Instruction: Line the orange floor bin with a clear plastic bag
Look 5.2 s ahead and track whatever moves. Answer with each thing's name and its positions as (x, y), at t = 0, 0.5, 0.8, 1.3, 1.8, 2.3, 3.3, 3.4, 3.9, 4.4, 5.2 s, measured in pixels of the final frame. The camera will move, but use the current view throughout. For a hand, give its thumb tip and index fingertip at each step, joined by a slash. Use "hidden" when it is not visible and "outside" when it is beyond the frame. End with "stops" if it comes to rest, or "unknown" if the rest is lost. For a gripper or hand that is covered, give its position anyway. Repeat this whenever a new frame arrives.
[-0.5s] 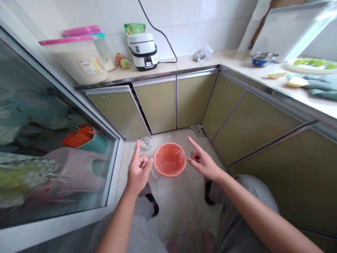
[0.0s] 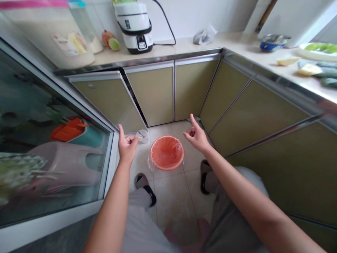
clear plastic bag: (167, 153) (167, 153) (168, 155) (168, 154) (169, 151) (169, 147) outside (194, 241) (178, 192) (186, 196) (176, 183)
left hand: (140, 140)/(122, 130) (151, 167)/(150, 167) (153, 165)/(152, 166) (148, 155)/(148, 158) (151, 145)/(152, 145) (149, 138)/(148, 133) (139, 201)/(140, 186) (148, 184)/(148, 176) (158, 176)/(157, 177) (152, 158)/(150, 165) (149, 134)/(148, 145)
right hand: (186, 138)/(192, 120) (190, 164)/(187, 167) (187, 160)/(186, 165) (184, 151)/(188, 154) (185, 139)/(184, 145) (189, 133)/(186, 138) (225, 209)/(218, 205) (209, 187)/(207, 184) (193, 173)/(194, 172) (198, 154)/(201, 157) (189, 131)/(191, 140)

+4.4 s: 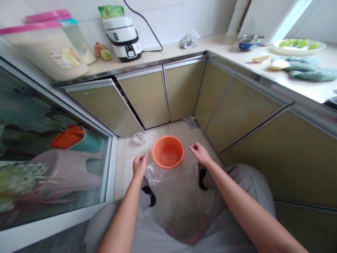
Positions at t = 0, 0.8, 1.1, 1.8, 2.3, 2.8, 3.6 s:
clear plastic bag: (171, 180) (168, 171) (174, 179) (171, 181) (162, 157) (168, 138) (167, 142)
left hand: (146, 154)/(144, 160) (142, 132)/(142, 142) (154, 162)/(151, 167) (154, 175)/(153, 176) (127, 119)/(130, 122) (153, 155)/(152, 161) (135, 146)/(135, 140)
right hand: (189, 147)/(192, 150) (179, 126)/(182, 134) (195, 152)/(200, 153) (188, 161)/(190, 164) (187, 110)/(186, 114) (183, 150)/(185, 150) (196, 119)/(196, 120)

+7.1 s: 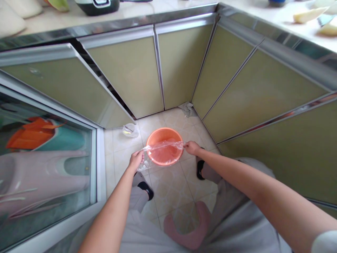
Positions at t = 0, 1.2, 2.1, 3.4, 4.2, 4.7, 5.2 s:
left hand: (146, 150)/(145, 155) (146, 141)/(147, 144) (152, 138)/(152, 135) (148, 133)/(148, 132) (144, 138)/(141, 140) (150, 150)/(144, 152) (146, 148)/(143, 151)
right hand: (186, 149)/(184, 151) (180, 132)/(180, 133) (173, 135)/(171, 132) (174, 126)/(174, 127) (180, 130)/(179, 128) (185, 146)/(178, 145) (184, 147)/(179, 146)

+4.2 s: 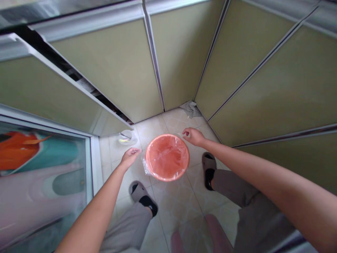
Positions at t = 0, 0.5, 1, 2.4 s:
left hand: (142, 149)/(139, 151) (151, 164)/(143, 167) (146, 162)/(143, 165) (159, 177)/(158, 173)
right hand: (184, 137)/(183, 135) (191, 157)/(183, 156) (190, 159)/(184, 157) (180, 168)/(186, 163)

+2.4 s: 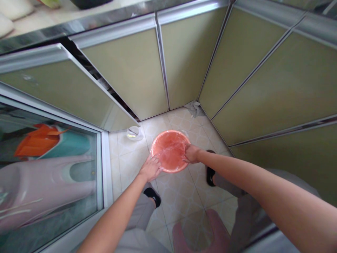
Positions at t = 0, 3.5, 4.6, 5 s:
clear plastic bag: (171, 151) (177, 160) stops
left hand: (163, 168)/(162, 165) (149, 165)/(136, 144) unknown
right hand: (183, 161)/(189, 157) (206, 178)/(198, 151) (199, 147)/(200, 148) (193, 144)/(192, 147)

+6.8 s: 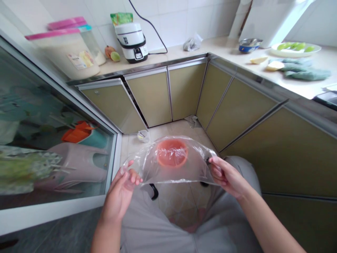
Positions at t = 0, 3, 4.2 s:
clear plastic bag: (173, 162) (172, 142) (172, 152)
left hand: (128, 171)/(132, 162) (162, 151)/(163, 151) (132, 149)/(137, 139)
right hand: (212, 158)/(210, 162) (179, 138)/(180, 143) (208, 129)/(217, 133)

